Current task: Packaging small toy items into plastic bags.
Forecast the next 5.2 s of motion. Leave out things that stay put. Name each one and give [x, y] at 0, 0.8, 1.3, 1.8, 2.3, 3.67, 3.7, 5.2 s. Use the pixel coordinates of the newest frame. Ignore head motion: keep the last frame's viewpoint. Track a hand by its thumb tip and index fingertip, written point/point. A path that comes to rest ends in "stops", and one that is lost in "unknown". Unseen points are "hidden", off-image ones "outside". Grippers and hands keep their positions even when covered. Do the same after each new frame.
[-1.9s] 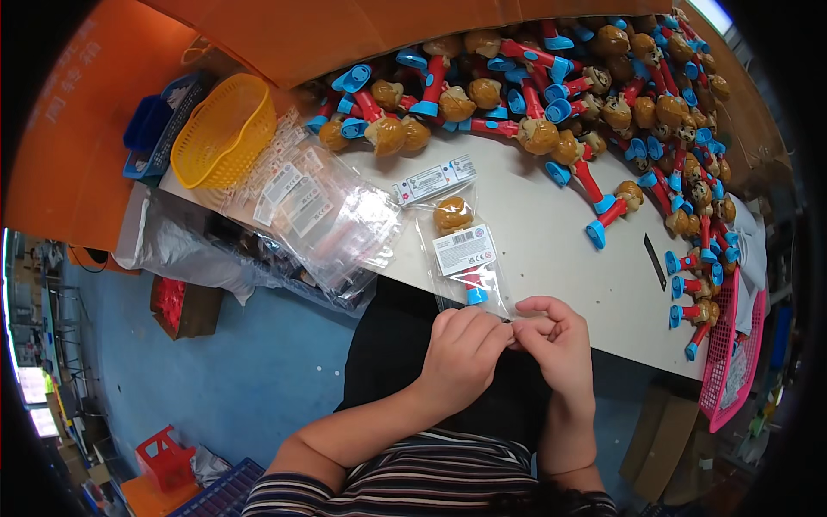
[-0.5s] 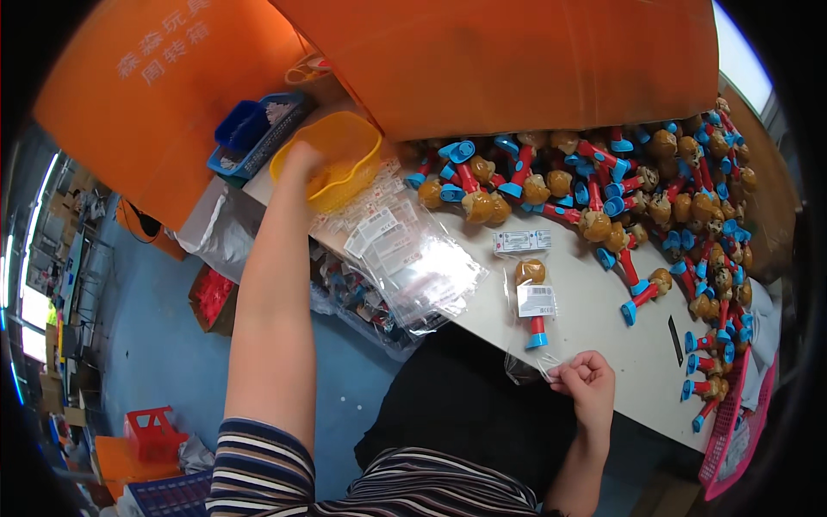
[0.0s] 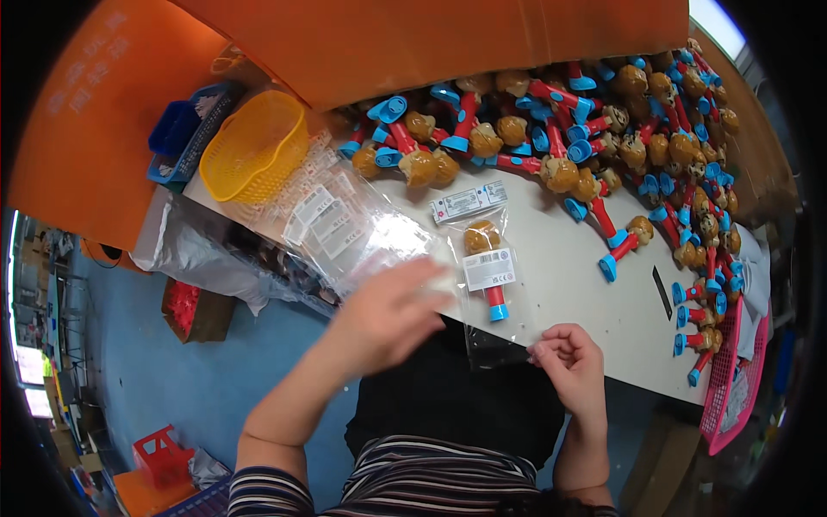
left hand: [425, 320]/[439, 292] [470, 356]/[483, 345] [470, 359]/[473, 344] [478, 359]/[484, 342] [480, 360]/[476, 345] [468, 342]/[466, 336] [466, 343]/[465, 335] [473, 348]/[477, 339]
right hand: [540, 349]/[546, 338] [542, 338]/[534, 328] [535, 341]/[536, 334] [537, 338]/[535, 333] [538, 332]/[535, 331] [542, 339]/[540, 335] [542, 339]/[540, 335] [551, 337]/[549, 337]

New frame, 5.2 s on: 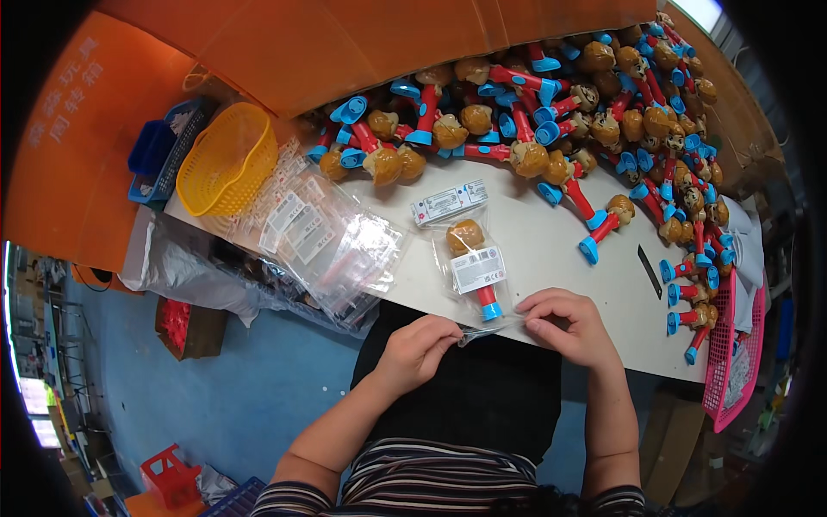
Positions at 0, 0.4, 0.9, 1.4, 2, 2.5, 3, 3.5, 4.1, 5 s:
clear plastic bag with label: [474, 265] [473, 267] [477, 272] [476, 269] [479, 269] [482, 269] [484, 279] [495, 281] [489, 289] [351, 365]
red and blue toy with brown head: [478, 269] [476, 271] [481, 278] [480, 275] [483, 275] [485, 273] [486, 282] [496, 285] [496, 292] [350, 376]
left hand: [455, 342]/[458, 333] [470, 355]/[473, 342] [458, 342]/[457, 335] [458, 316]/[455, 300] [459, 314]/[456, 304] [459, 323]/[441, 302] [467, 334]/[459, 315] [469, 322]/[464, 307] [478, 331]/[469, 304] [328, 410]/[328, 377]
right hand: [533, 326]/[532, 326] [530, 327]/[530, 327] [523, 327]/[527, 321] [523, 308]/[516, 316] [518, 307]/[516, 317] [528, 309]/[521, 317] [531, 324]/[528, 332] [530, 333]/[528, 342] [537, 330]/[529, 338] [553, 312]/[540, 307]

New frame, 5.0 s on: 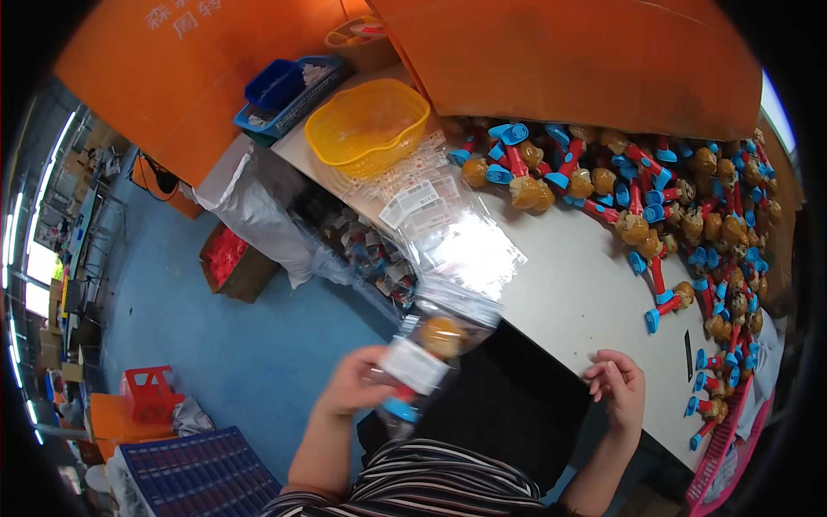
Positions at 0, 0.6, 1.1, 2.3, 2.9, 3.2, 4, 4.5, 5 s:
clear plastic bag with label: [426, 355] [356, 253] [407, 316] [482, 360] [483, 375] [489, 375] [489, 371] [493, 371] [469, 362]
red and blue toy with brown head: [421, 366] [358, 255] [414, 323] [488, 369] [489, 382] [493, 381] [494, 379] [498, 378] [472, 369]
left hand: [389, 391]/[398, 360] [344, 246]/[336, 244] [418, 343]/[404, 338] [477, 385]/[462, 349] [454, 334]/[490, 340] [460, 334]/[497, 346] [452, 332]/[492, 334] [462, 327]/[505, 333] [468, 345]/[484, 329]
right hand: [608, 362]/[597, 355] [608, 357]/[601, 352] [444, 381]/[467, 341] [490, 412]/[504, 394] [502, 415]/[531, 391] [523, 405]/[529, 392] [497, 413]/[515, 392] [510, 412]/[518, 393] [505, 399]/[501, 398]

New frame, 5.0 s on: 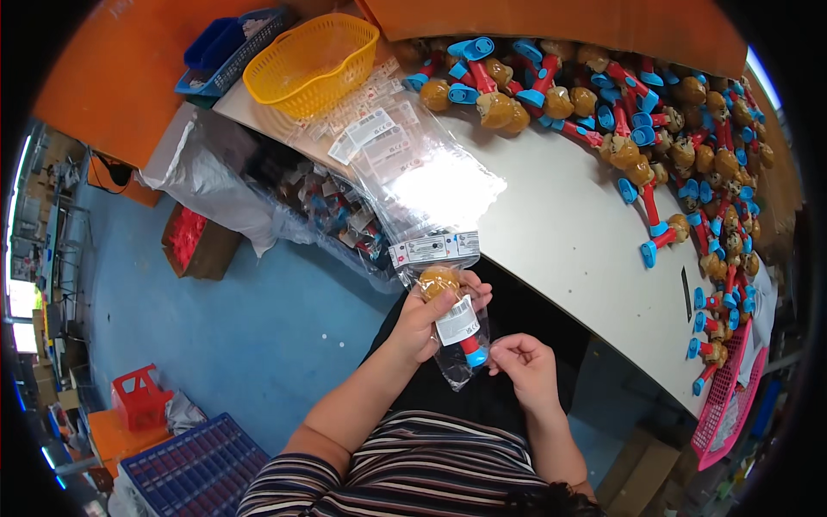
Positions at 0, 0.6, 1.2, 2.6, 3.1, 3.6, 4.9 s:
clear plastic bag with label: hidden hidden hidden [419, 165] [488, 198] [500, 214] [556, 216]
red and blue toy with brown head: [667, 238] [667, 238] [667, 238] [667, 238] [667, 238] [667, 238] [587, 318]
left hand: [448, 291]/[464, 271] [478, 301]/[466, 286] [412, 293]/[430, 265] [460, 206]/[462, 193] [528, 274]/[521, 228] [518, 276]/[529, 258] [557, 270]/[565, 263]
right hand: [496, 349]/[491, 349] [484, 356]/[506, 326] [459, 351]/[481, 316] [528, 278]/[514, 275] [535, 243]/[528, 239] [641, 242]/[646, 253] [584, 360]/[602, 349]

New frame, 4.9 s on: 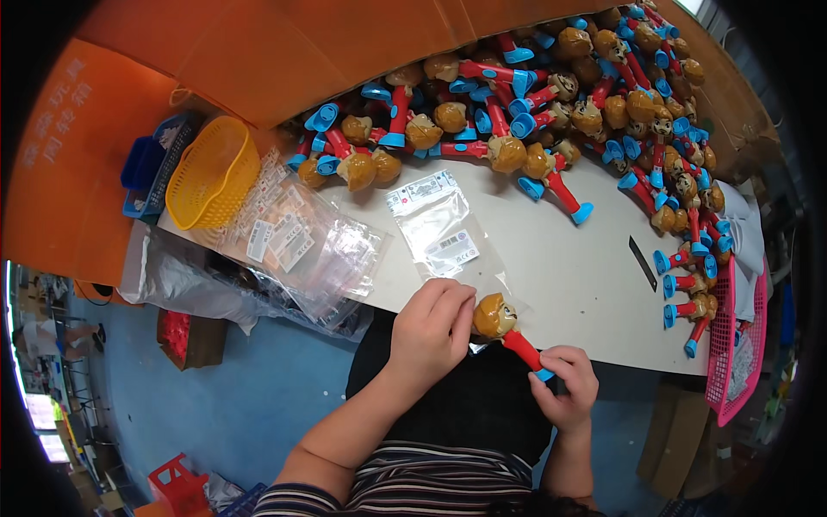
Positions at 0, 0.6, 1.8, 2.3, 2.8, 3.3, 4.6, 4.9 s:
clear plastic bag with label: [448, 249] [466, 255] [469, 255] [499, 258] [474, 259] [474, 261] [450, 267] [458, 254]
red and blue toy with brown head: [513, 337] [525, 345] [523, 340] [520, 347] [517, 336] [511, 326] [479, 301] [487, 313]
left hand: [467, 301]/[469, 293] [477, 303]/[479, 297] [494, 313]/[500, 299] [502, 326]/[511, 311] [505, 330]/[508, 318] [507, 332]/[512, 320] [501, 336]/[507, 321] [486, 335]/[493, 323]
right hand: [533, 372]/[544, 360] [554, 378]/[548, 354] [565, 366]/[541, 352] [543, 376]/[536, 356] [528, 375]/[537, 352] [516, 363]/[528, 340] [506, 341]/[520, 321] [501, 350]/[519, 332]

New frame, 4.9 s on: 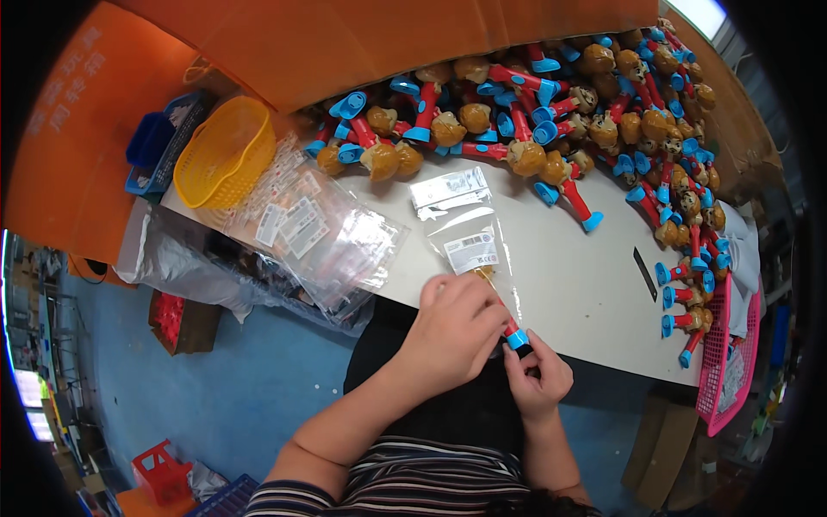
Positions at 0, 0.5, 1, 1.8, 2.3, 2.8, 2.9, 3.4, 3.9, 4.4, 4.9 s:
clear plastic bag with label: [472, 252] [542, 267] [553, 264] [477, 263] [490, 262] [506, 249] [505, 249] [507, 245] [509, 250] [498, 254] [493, 257]
red and blue toy with brown head: [500, 310] [535, 293] [548, 283] [481, 271] [494, 257] [504, 237] [504, 236] [505, 236] [505, 238] [495, 247] [490, 249]
left hand: [497, 332]/[505, 321] [518, 356]/[526, 339] [527, 333]/[531, 306] [499, 344]/[504, 327] [494, 315]/[506, 286] [502, 320]/[511, 302] [509, 335]/[516, 320] [514, 333]/[518, 322] [489, 349]/[491, 341] [192, 163]/[198, 165] [357, 243]/[356, 195]
right hand: [506, 349]/[526, 332] [514, 350]/[526, 353] [538, 338]/[560, 319] [521, 325]/[534, 310] [518, 324]/[520, 320] [525, 319]/[518, 319] [525, 318]/[516, 318] [536, 315]/[516, 312] [536, 308]/[518, 315] [537, 310]/[521, 319] [536, 321]/[522, 323]

